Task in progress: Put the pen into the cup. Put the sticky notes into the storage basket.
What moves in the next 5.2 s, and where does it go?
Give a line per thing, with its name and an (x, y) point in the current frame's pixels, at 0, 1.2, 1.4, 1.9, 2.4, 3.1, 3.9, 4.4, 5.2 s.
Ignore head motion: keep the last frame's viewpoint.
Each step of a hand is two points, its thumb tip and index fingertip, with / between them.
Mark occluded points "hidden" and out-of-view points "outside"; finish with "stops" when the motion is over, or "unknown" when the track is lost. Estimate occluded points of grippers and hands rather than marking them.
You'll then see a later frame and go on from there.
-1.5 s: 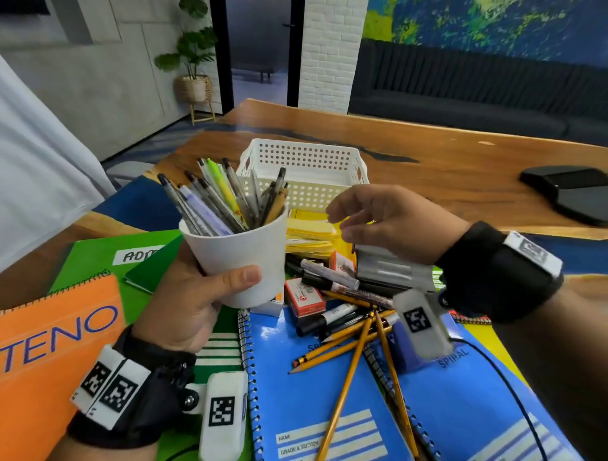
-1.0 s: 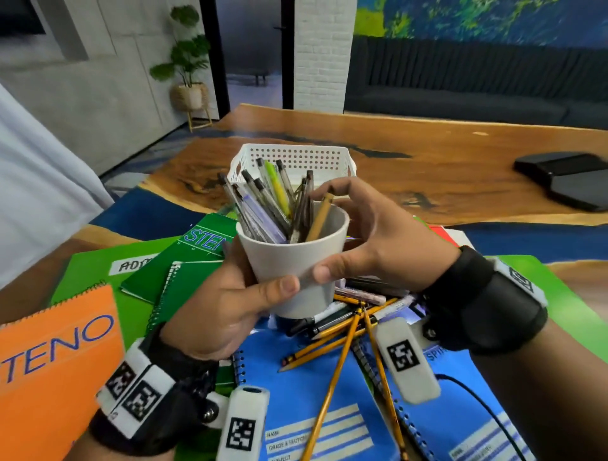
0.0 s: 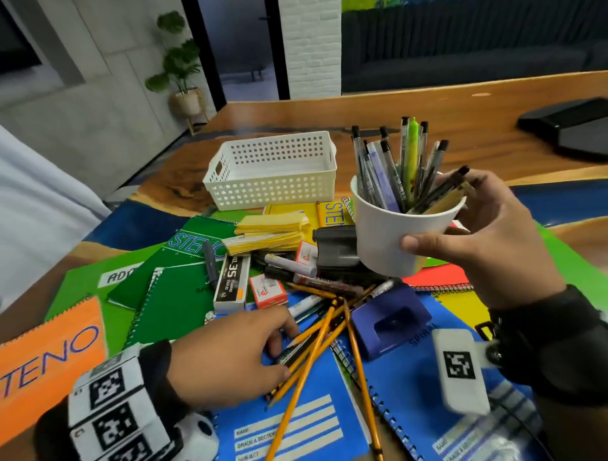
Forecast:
white cup of pens: (401, 234) (403, 226) (404, 226) (398, 226) (398, 221) (383, 229) (386, 233) (407, 210) (363, 164)
yellow sticky note pad: (263, 243) (263, 243) (263, 243) (264, 243) (279, 253) (271, 284) (199, 227) (194, 289) (194, 289)
white marker with black cap: (288, 264) (280, 287) (268, 298) (293, 278) stops
left hand: (295, 369)/(301, 336) (281, 291)/(299, 275) (275, 309)/(294, 288) (244, 248)/(250, 216) (257, 276)/(276, 257) (245, 303)/(255, 239) (185, 235)/(206, 224) (193, 236)/(203, 238) (168, 235)/(177, 227)
right hand: (409, 249)/(430, 184) (411, 242)/(434, 183) (413, 241)/(437, 182) (413, 250)/(436, 185) (413, 247)/(437, 184) (398, 254)/(421, 182) (403, 248)/(430, 183) (423, 218)/(453, 168) (359, 168)/(383, 145)

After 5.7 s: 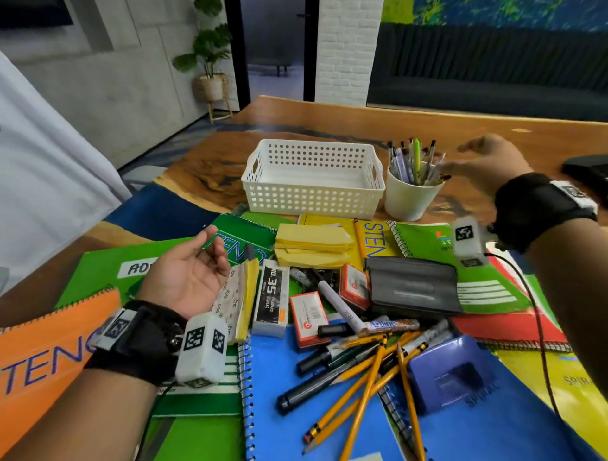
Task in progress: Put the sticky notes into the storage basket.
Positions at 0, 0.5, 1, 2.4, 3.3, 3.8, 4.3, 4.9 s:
yellow sticky note pad: (236, 300) (236, 300) (224, 341) (282, 153) hidden hidden hidden hidden
yellow sticky note pad: (313, 236) (313, 236) (313, 236) (313, 236) (313, 236) (320, 238) (295, 169) hidden
left hand: (205, 234)/(217, 227) (248, 254)/(248, 248) (230, 294)/(227, 279) (265, 150)/(255, 124) (286, 189)/(291, 179) (308, 257)/(320, 218) (292, 184)/(287, 164) (280, 181)/(288, 169)
right hand: (434, 166)/(456, 151) (419, 192)/(425, 190) (450, 197)/(447, 200) (443, 214)/(435, 225) (453, 208)/(442, 219) (454, 205)/(441, 215) (432, 232)/(443, 217) (417, 256)/(430, 227)

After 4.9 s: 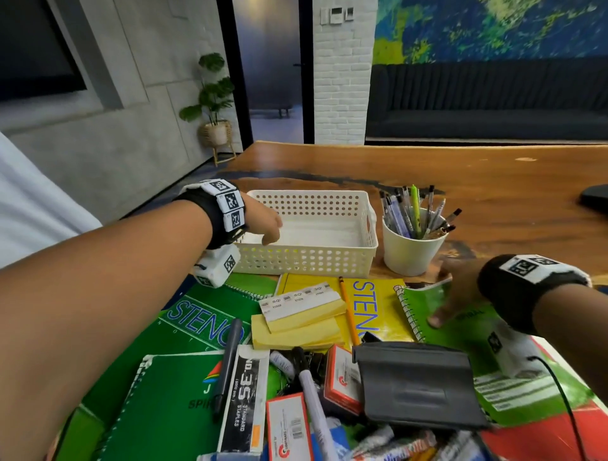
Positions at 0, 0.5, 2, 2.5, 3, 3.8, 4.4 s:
yellow sticky note pad: (302, 306) (307, 305) (288, 240) hidden hidden hidden hidden
yellow sticky note pad: (295, 334) (295, 334) (295, 334) (295, 334) (295, 334) (295, 327) (290, 206)
left hand: (263, 239)/(274, 224) (309, 321)/(298, 296) (296, 228)/(289, 235) (327, 222)/(303, 239) (284, 241)/(284, 239) (306, 323)/(316, 278) (277, 193)/(295, 194)

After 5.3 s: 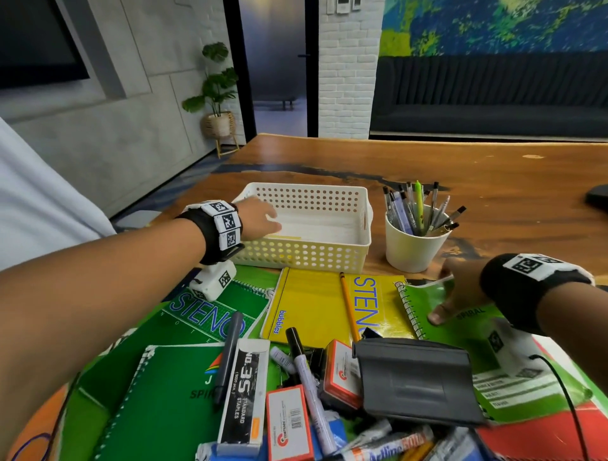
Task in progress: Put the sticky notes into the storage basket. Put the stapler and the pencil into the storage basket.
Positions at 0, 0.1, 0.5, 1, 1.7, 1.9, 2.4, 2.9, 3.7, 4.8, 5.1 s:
black and gray hole punch (stapler): (416, 379) (416, 379) (416, 379) (416, 379) (381, 378) (382, 335) (262, 238) (261, 260) (323, 224) (327, 232) (327, 232)
dark gray pen: (228, 358) (228, 358) (228, 360) (262, 307) (267, 302) (273, 313) (284, 333) (284, 333) (284, 333) (282, 331) (278, 230)
left hand: (282, 222)/(276, 213) (276, 209)/(272, 202) (246, 333)/(250, 309) (249, 288)/(246, 284) (246, 298)/(243, 294) (243, 290)/(258, 291) (224, 265)/(255, 268) (228, 273)/(244, 258) (212, 264)/(225, 263) (219, 267)/(232, 265) (219, 269)/(234, 265)
right hand: (427, 323)/(442, 279) (428, 323)/(442, 279) (426, 326)/(439, 283) (424, 326)/(442, 282) (379, 460)/(357, 361) (363, 384)/(360, 323) (263, 216)/(281, 204) (273, 286)/(269, 209) (331, 227)/(298, 204) (309, 323)/(301, 326) (307, 232)/(298, 234)

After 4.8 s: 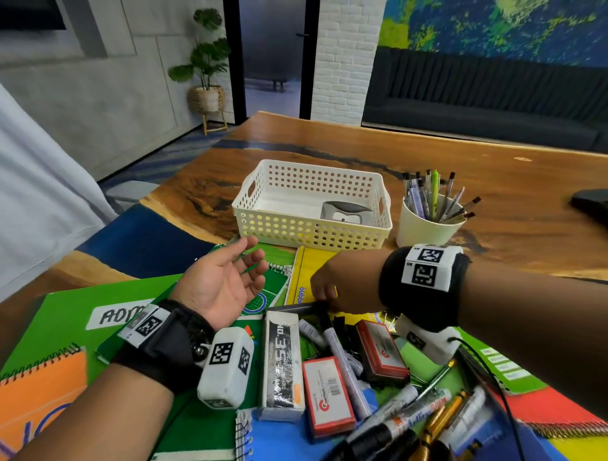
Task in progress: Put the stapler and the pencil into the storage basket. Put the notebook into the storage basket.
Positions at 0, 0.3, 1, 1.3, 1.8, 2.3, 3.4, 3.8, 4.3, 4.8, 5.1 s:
dark gray pen: (302, 308) (300, 207) (320, 211) (317, 216) (331, 197) stops
yellow pencil: (380, 282) (380, 282) (380, 282) (380, 282) (380, 282) (366, 279) (350, 196) (350, 196) hidden hidden hidden
white perforated storage basket: (313, 206) (313, 206) (313, 206) (313, 206) (313, 206) (313, 206) (320, 206) (313, 201) (317, 195) (321, 205) (321, 206)
left hand: (245, 241)/(256, 240) (246, 243)/(258, 240) (247, 245)/(257, 241) (246, 246)/(256, 241) (246, 247)/(256, 242) (246, 246)/(257, 243) (293, 187)/(268, 141) (241, 196)/(242, 194) (262, 207)/(244, 193) (250, 277)/(262, 252) (243, 284)/(259, 252)
right hand: (334, 301)/(324, 303) (335, 211)/(325, 213) (355, 194)/(349, 200) (354, 199)/(347, 203) (341, 209)/(346, 205) (365, 272)/(360, 264) (363, 211)/(376, 228) (359, 223)/(372, 232) (362, 222)/(370, 232) (366, 214)/(371, 228) (366, 216)/(369, 226)

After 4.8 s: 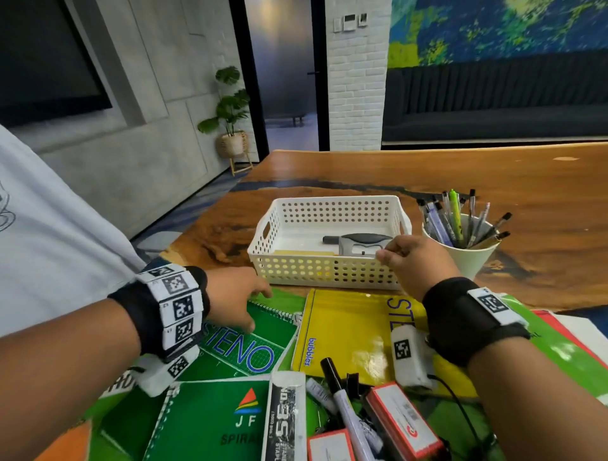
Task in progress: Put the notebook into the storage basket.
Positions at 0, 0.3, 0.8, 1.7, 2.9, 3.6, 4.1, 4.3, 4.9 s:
white perforated storage basket: (329, 242) (329, 243) (334, 244) (333, 244) (330, 249) (331, 247) (330, 247) (331, 247) (339, 232)
green steno notebook: (223, 352) (219, 352) (222, 280) (337, 213) (339, 220) stops
yellow steno notebook: (366, 338) (366, 338) (366, 338) (366, 338) (366, 338) (355, 334) (353, 336) (352, 338) (349, 315)
left hand: (257, 329)/(270, 299) (249, 338)/(268, 299) (220, 220)/(227, 218) (292, 199)/(292, 200) (260, 306)/(235, 295) (296, 342)/(321, 284) (313, 325)/(310, 293) (311, 326)/(315, 288) (306, 277)/(316, 268)
right hand: (376, 249)/(384, 264) (377, 251)/(381, 262) (377, 255)/(377, 262) (378, 259)/(379, 267) (381, 256)/(383, 266) (382, 254)/(383, 264) (381, 253)/(382, 263) (381, 253)/(382, 263) (414, 209)/(383, 256)

